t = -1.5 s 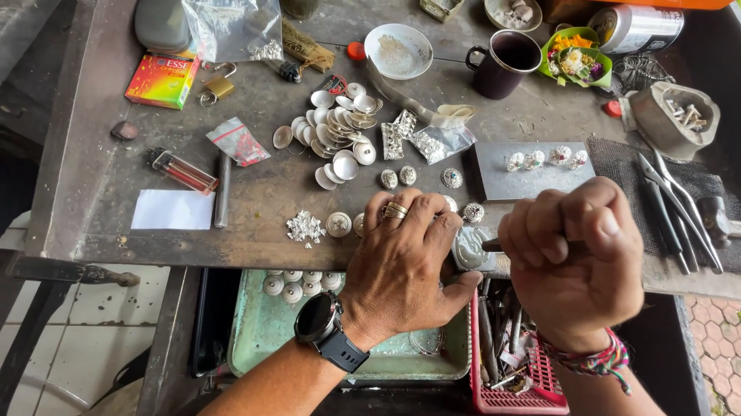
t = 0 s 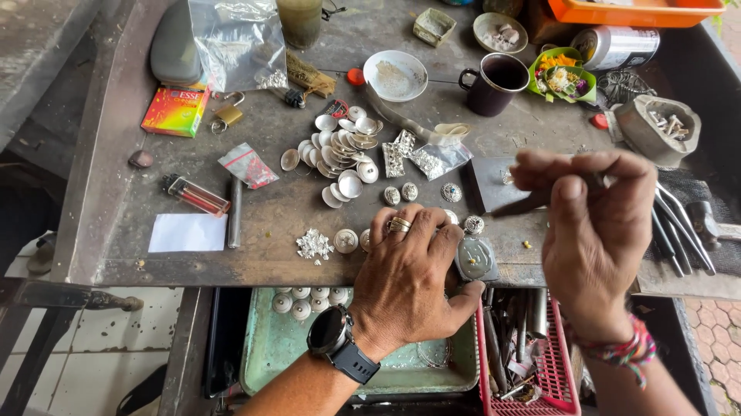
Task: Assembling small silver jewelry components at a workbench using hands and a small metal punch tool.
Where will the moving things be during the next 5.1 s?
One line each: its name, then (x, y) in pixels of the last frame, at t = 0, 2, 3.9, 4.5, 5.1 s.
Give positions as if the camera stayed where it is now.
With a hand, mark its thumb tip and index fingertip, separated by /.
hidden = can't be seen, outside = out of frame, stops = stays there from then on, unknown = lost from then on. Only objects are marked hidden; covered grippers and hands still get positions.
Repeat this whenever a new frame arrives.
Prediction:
brown cylindrical punch rod: (540, 200) hidden hidden (521, 21) (511, 241)
left hand: (477, 286)/(454, 242) (480, 287)/(452, 239) (464, 276)/(444, 229) (481, 286)/(454, 243) (489, 288)/(462, 240)

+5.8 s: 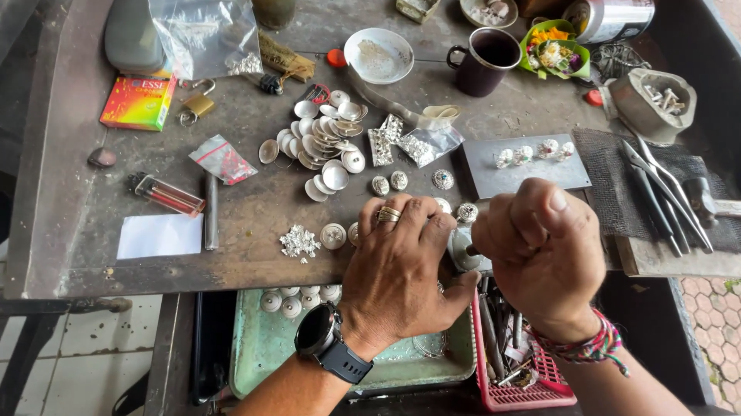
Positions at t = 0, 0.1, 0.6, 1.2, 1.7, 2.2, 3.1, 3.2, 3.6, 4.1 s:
brown cylindrical punch rod: (474, 250) (467, 250) (477, 246) (471, 247) (466, 248) (487, 242) (481, 241) (481, 242) (473, 248) (473, 256)
right hand: (552, 201)/(538, 242) (539, 204)/(537, 245) (543, 204)/(544, 248) (544, 206)/(536, 247) (541, 189)/(530, 237) (589, 187)/(564, 224) (553, 193)/(540, 186) (554, 194)/(542, 190) (534, 198)/(523, 196) (540, 217)/(526, 214)

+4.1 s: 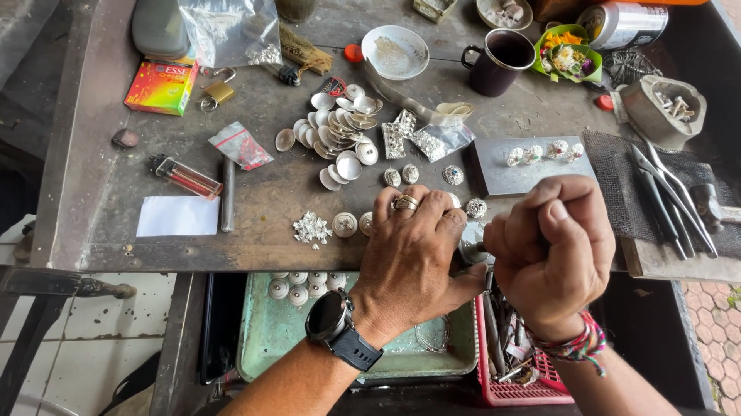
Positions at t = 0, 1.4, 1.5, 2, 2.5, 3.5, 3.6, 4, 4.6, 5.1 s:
brown cylindrical punch rod: (483, 246) (489, 233) (492, 244) (489, 236) (492, 238) hidden hidden hidden (495, 237) (494, 232)
left hand: (488, 267)/(456, 229) (489, 272)/(465, 235) (493, 270)/(466, 235) (492, 270)/(465, 236) (492, 269)/(463, 232) (503, 268)/(475, 229) (499, 272)/(471, 238) (489, 269)/(464, 235) (494, 270)/(460, 232) (487, 268)/(461, 229)
right hand: (551, 210)/(537, 208) (537, 166)/(524, 173) (541, 180)/(527, 186) (539, 177)/(524, 178) (556, 188)/(543, 189) (551, 204)/(534, 207) (551, 203)/(534, 206) (538, 173)/(524, 178) (557, 179)/(544, 186) (568, 181)/(554, 181)

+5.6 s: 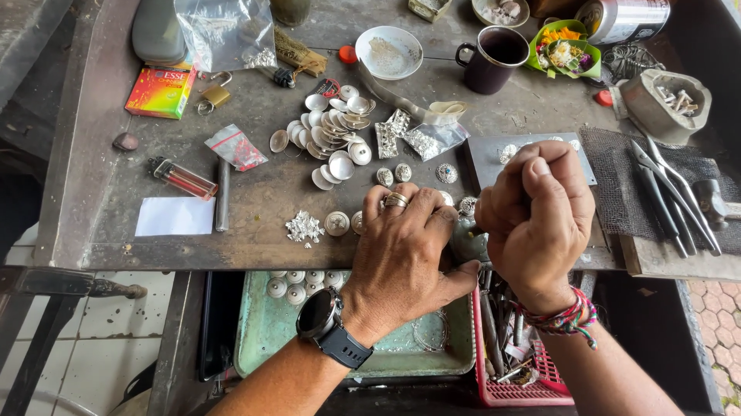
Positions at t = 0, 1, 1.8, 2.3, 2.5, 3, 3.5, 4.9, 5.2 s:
brown cylindrical punch rod: (477, 230) (479, 242) (495, 224) (477, 230) (489, 228) (521, 222) (549, 207) (474, 217) (481, 218)
left hand: (477, 268)/(449, 229) (484, 267)/(449, 229) (480, 263)/(450, 230) (481, 267)/(452, 228) (486, 265)/(449, 227) (480, 269)/(450, 229) (483, 264)/(468, 218) (467, 229)/(428, 220) (457, 232)/(438, 268)
right hand: (534, 166)/(518, 173) (534, 174)/(519, 185) (572, 176)/(555, 177) (526, 161)/(513, 171) (542, 191)/(526, 200) (626, 201)/(602, 179) (587, 168)/(581, 168) (479, 231)/(468, 208) (484, 224)/(474, 206)

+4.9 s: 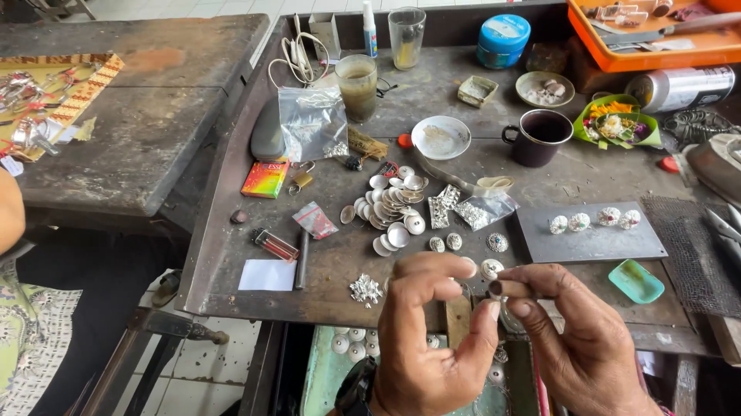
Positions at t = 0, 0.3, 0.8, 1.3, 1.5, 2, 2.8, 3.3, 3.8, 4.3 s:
brown cylindrical punch rod: (512, 289) (518, 290) (512, 298) (508, 298) (506, 298) (536, 288) (523, 307) (520, 311) (518, 311) (514, 307)
left hand: (488, 302)/(452, 294) (481, 304)/(460, 334) (490, 307)/(467, 340) (486, 306)/(464, 336) (477, 303)/(463, 332) (459, 301)/(423, 297) (475, 312)/(441, 327) (495, 318)/(472, 368) (485, 321)/(484, 363) (483, 309)/(482, 347)
right hand: (517, 302)/(506, 280) (522, 295)/(512, 278) (523, 303)/(517, 280) (524, 299)/(518, 278) (529, 301)/(517, 277) (540, 297)/(528, 277) (527, 307)/(517, 290) (522, 311)/(513, 294) (520, 315)/(514, 291) (528, 313)/(516, 282)

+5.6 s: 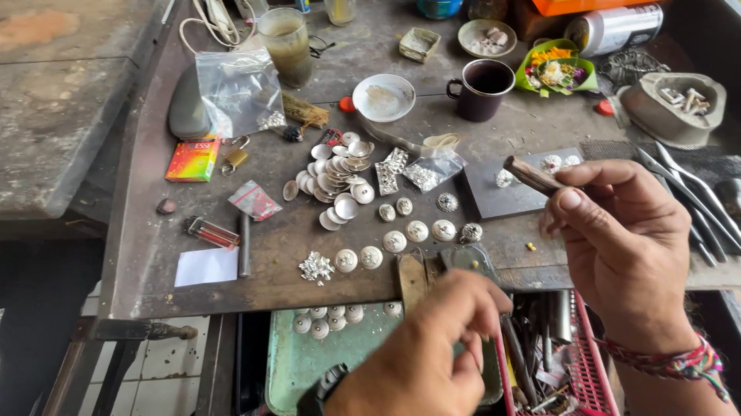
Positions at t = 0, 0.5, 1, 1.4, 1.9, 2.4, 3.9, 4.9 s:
brown cylindrical punch rod: (540, 180) (559, 187) (519, 228) (459, 253) (458, 258) (452, 262) stops
left hand: (460, 359)/(488, 343) (502, 316)/(476, 297) (479, 288)/(445, 236) (471, 293)/(440, 250) (469, 295)/(439, 248) (467, 293)/(442, 248) (468, 289)/(444, 252) (471, 293)/(447, 257)
right hand: (561, 198)/(567, 182) (573, 193)/(583, 157) (578, 209)/(536, 192) (515, 181)/(491, 184) (528, 198)/(508, 210) (508, 203)/(498, 214) (516, 196)/(499, 213) (507, 191)/(490, 210)

